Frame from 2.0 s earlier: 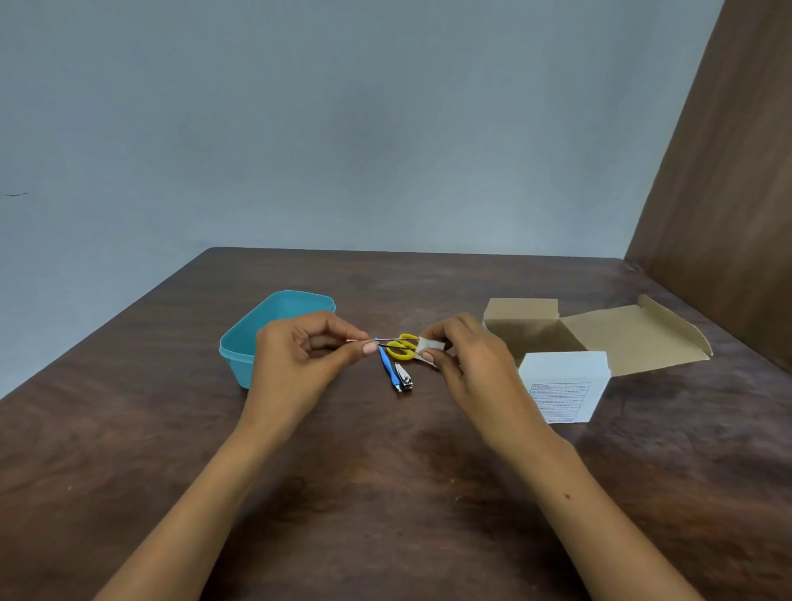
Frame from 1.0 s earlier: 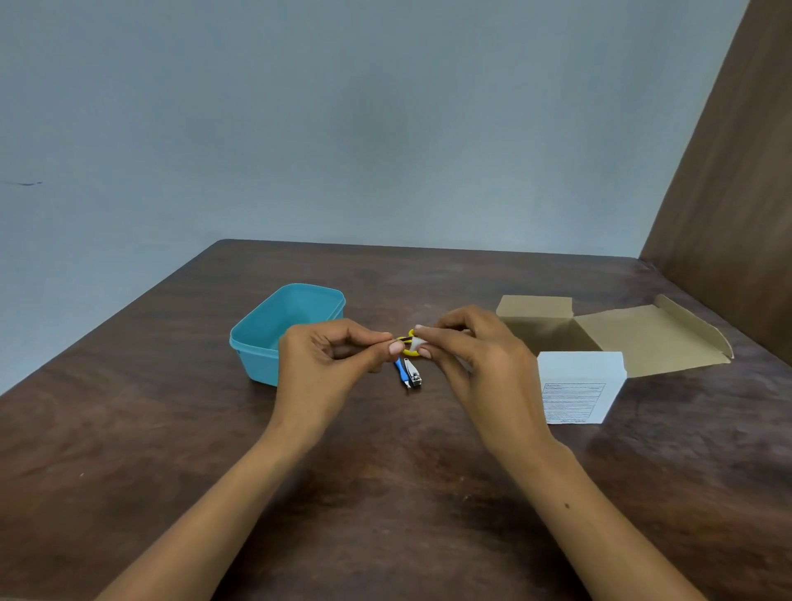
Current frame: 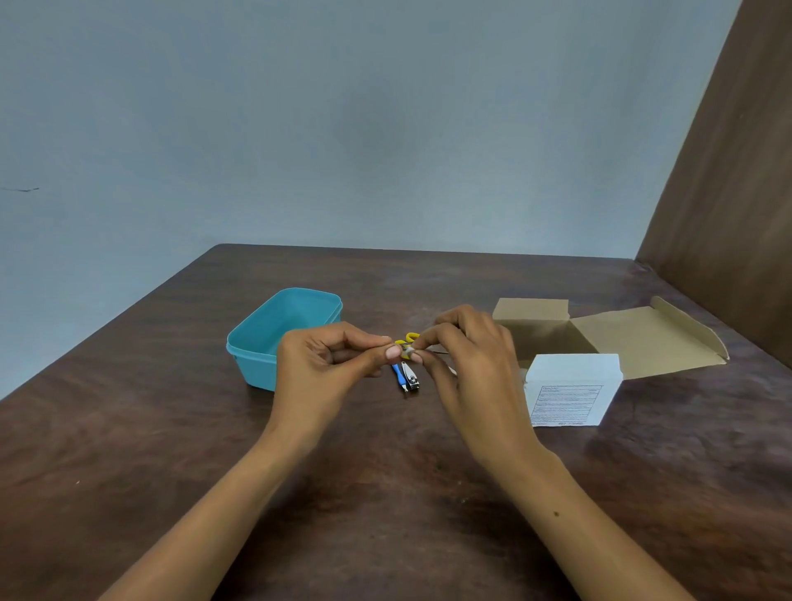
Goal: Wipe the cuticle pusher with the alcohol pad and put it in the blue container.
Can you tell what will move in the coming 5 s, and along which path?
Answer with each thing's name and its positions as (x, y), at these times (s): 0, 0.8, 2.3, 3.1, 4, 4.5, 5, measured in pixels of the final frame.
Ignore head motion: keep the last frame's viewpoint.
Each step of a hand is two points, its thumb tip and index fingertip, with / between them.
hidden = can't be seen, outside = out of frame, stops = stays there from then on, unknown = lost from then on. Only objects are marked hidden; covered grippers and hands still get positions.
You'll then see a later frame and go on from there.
metal tweezers: (398, 347) (401, 345) (386, 331) (405, 353) (408, 391) (406, 392) (403, 383)
white alcohol pad: (408, 352) (408, 349) (438, 332) (407, 355) (403, 394) (402, 389) (403, 380)
left hand: (397, 350)/(393, 339) (398, 349)/(393, 337) (372, 328)/(369, 318) (399, 351)/(399, 339) (401, 361)/(403, 347) (399, 357)/(411, 328) (397, 355)/(398, 334)
right hand: (419, 348)/(421, 346) (420, 343)/(423, 341) (445, 328)/(449, 333) (413, 355)/(414, 354) (406, 380)/(402, 388) (413, 389)/(395, 387) (401, 379)/(417, 351)

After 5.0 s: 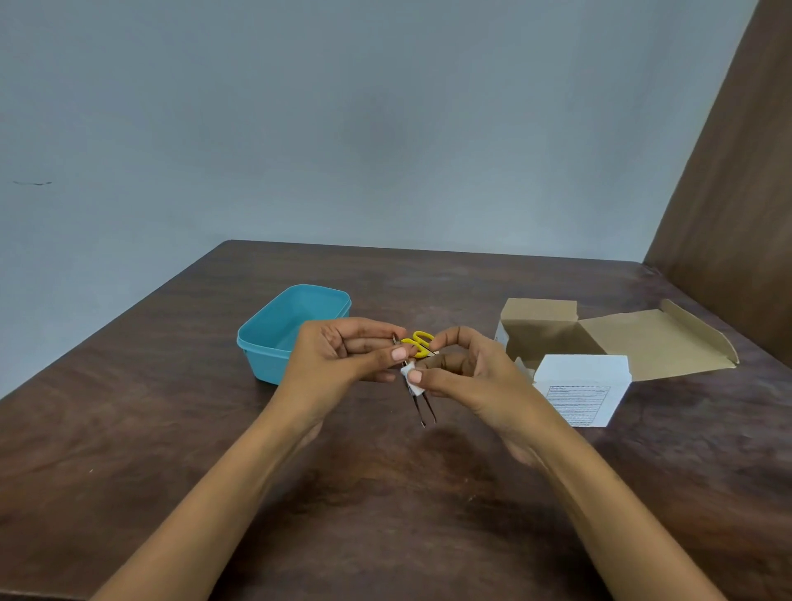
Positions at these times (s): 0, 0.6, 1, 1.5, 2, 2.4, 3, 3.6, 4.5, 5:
metal tweezers: (412, 380) (402, 353) (403, 345) (407, 345) (406, 349) (402, 343) (395, 339) (405, 334) (392, 335) (392, 335)
white alcohol pad: (412, 378) (407, 367) (408, 355) (411, 357) (411, 360) (416, 364) (414, 370) (407, 373) (424, 359) (418, 367)
left hand: (406, 353)/(408, 331) (402, 344)/(398, 328) (398, 334)/(395, 322) (399, 335)/(394, 324) (398, 336)/(393, 322) (389, 330)/(386, 314) (380, 321)/(376, 307) (405, 339)/(406, 328) (386, 325)/(390, 316) (385, 324)/(386, 314)
right hand: (410, 376)/(427, 349) (405, 374)/(433, 341) (410, 357)/(445, 331) (413, 359)/(456, 340) (408, 364)/(452, 347) (414, 367)/(464, 345) (413, 374)/(459, 354) (407, 377)/(455, 356) (422, 357)/(434, 348) (423, 372)/(423, 366)

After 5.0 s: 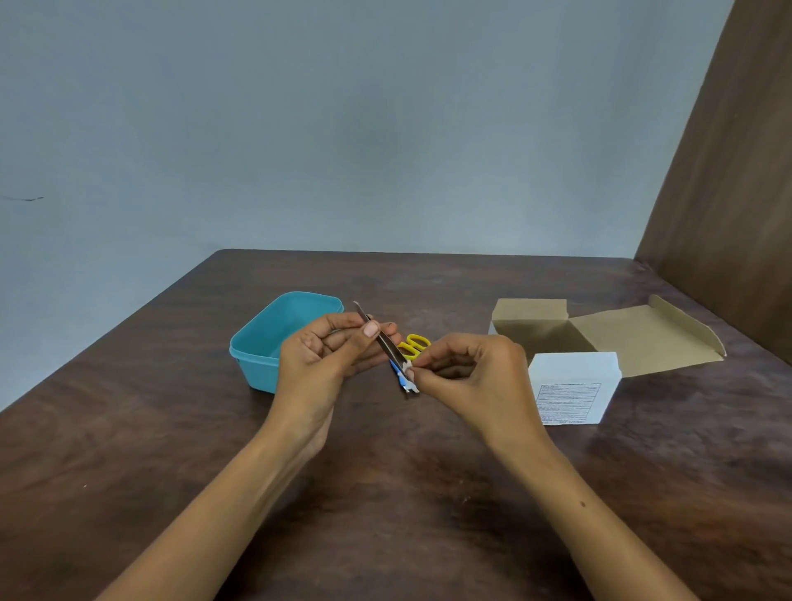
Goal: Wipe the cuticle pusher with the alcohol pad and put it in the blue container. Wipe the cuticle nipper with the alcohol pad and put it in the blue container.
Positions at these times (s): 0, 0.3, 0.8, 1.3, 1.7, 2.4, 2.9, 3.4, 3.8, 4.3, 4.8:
metal tweezers: (382, 340) (387, 344) (371, 331) (338, 312) (293, 330) hidden hidden hidden hidden hidden hidden
white alcohol pad: (410, 371) (409, 370) (415, 370) (402, 372) (390, 372) (401, 371) (411, 365) (431, 344) (430, 348) (435, 348) (436, 343)
blue cuticle pusher: (397, 371) (397, 371) (397, 371) (397, 371) (397, 371) (397, 371) (397, 371) (397, 371) (399, 379) (409, 409) (410, 385)
left hand: (375, 329)/(377, 319) (380, 331)/(383, 322) (359, 318)/(358, 308) (336, 295)/(333, 290) (305, 315)/(298, 310) (300, 344)/(322, 342) (312, 330)/(316, 333) (385, 373)/(411, 361) (380, 386)/(420, 370) (404, 399)/(420, 389) (404, 380)/(414, 372)
right hand: (415, 375)/(414, 369) (411, 372)/(414, 365) (414, 366)/(424, 361) (404, 371)/(407, 369) (396, 373)/(397, 374) (406, 373)/(405, 371) (416, 364)/(416, 365) (436, 350)/(440, 351) (434, 352)/(439, 353) (441, 351)/(434, 340) (442, 339)/(434, 331)

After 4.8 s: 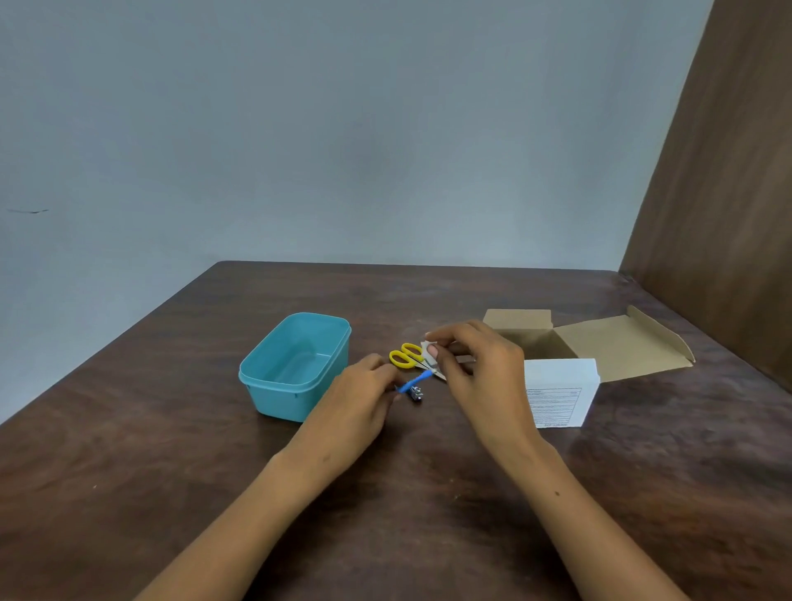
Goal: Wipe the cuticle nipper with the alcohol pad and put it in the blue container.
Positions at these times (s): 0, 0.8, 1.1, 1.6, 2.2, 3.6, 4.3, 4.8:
white alcohol pad: (428, 351) (423, 358) (411, 346) (430, 336) (425, 338) (398, 408) stops
blue cuticle pusher: (403, 388) (406, 360) (405, 357) (422, 349) (435, 328) (402, 363) stops
left hand: (398, 386)/(407, 378) (402, 365)/(399, 356) (400, 363)/(394, 356) (405, 373)/(410, 364) (410, 370)/(414, 361) (402, 363)/(407, 364) stops
right hand: (433, 347)/(426, 339) (430, 357)/(427, 345) (422, 358)/(431, 333) (427, 346)/(454, 321) (425, 344)/(462, 325) (396, 412)/(425, 377) (393, 405)/(435, 375) (393, 406)/(429, 379)

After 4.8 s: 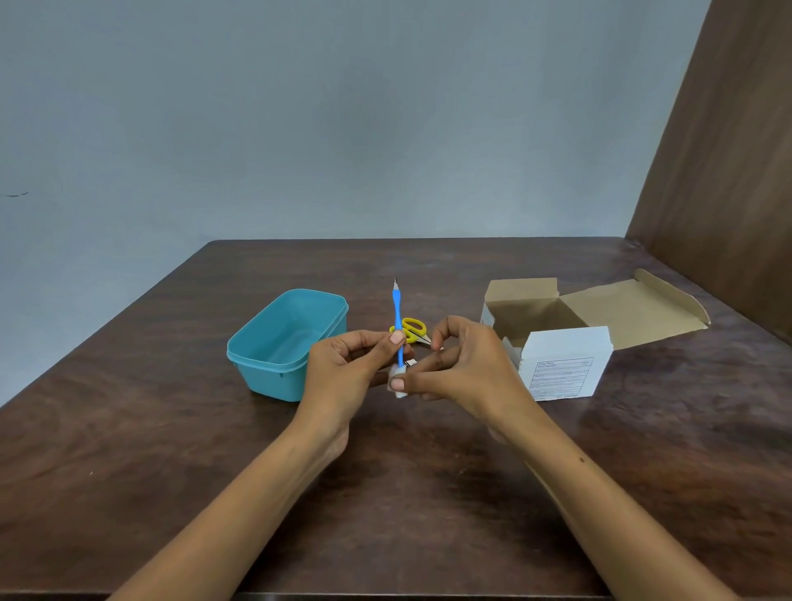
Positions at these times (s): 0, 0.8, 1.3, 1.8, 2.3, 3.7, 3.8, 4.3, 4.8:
white alcohol pad: (397, 380) (401, 370) (419, 329) (424, 309) (432, 300) (437, 308) (452, 298) (424, 317) (461, 293)
blue cuticle pusher: (398, 335) (403, 332) (431, 310) (440, 295) (440, 297) (439, 311) (441, 318) (440, 310) (442, 318)
left hand: (397, 336)/(403, 337) (403, 335)/(410, 337) (419, 351)/(416, 350) (409, 336)/(420, 352) (407, 337)/(413, 354) (417, 353)/(413, 353) (416, 357)/(413, 355) (417, 351)/(414, 354) (414, 360)/(416, 354)
right hand: (394, 382)/(431, 353) (393, 366)/(444, 343) (422, 330)/(469, 314) (426, 313)/(479, 303) (435, 305)/(493, 289) (429, 309)/(492, 292) (444, 298)/(507, 285) (417, 325)/(476, 299) (455, 292)/(517, 281)

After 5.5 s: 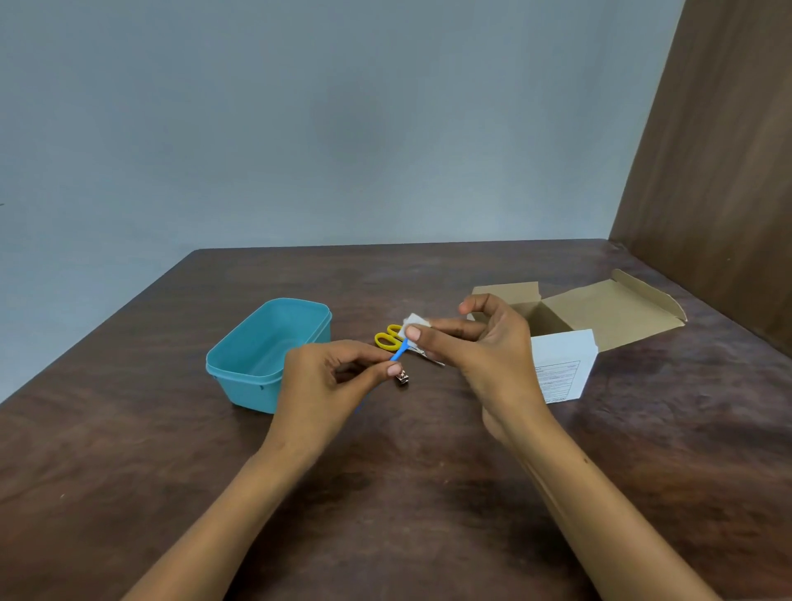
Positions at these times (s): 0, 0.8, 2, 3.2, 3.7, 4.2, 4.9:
white alcohol pad: (415, 327) (436, 310) (415, 332) (419, 340) (418, 330) (415, 343) (409, 344)
blue cuticle pusher: (401, 351) (392, 354) (388, 379) (386, 382) (389, 359) stops
right hand: (407, 331)/(456, 307) (431, 311)/(482, 301) (423, 324)/(415, 317) (422, 331)/(412, 329) (425, 323)/(412, 315) (418, 332)/(410, 328) (412, 336)/(408, 332)

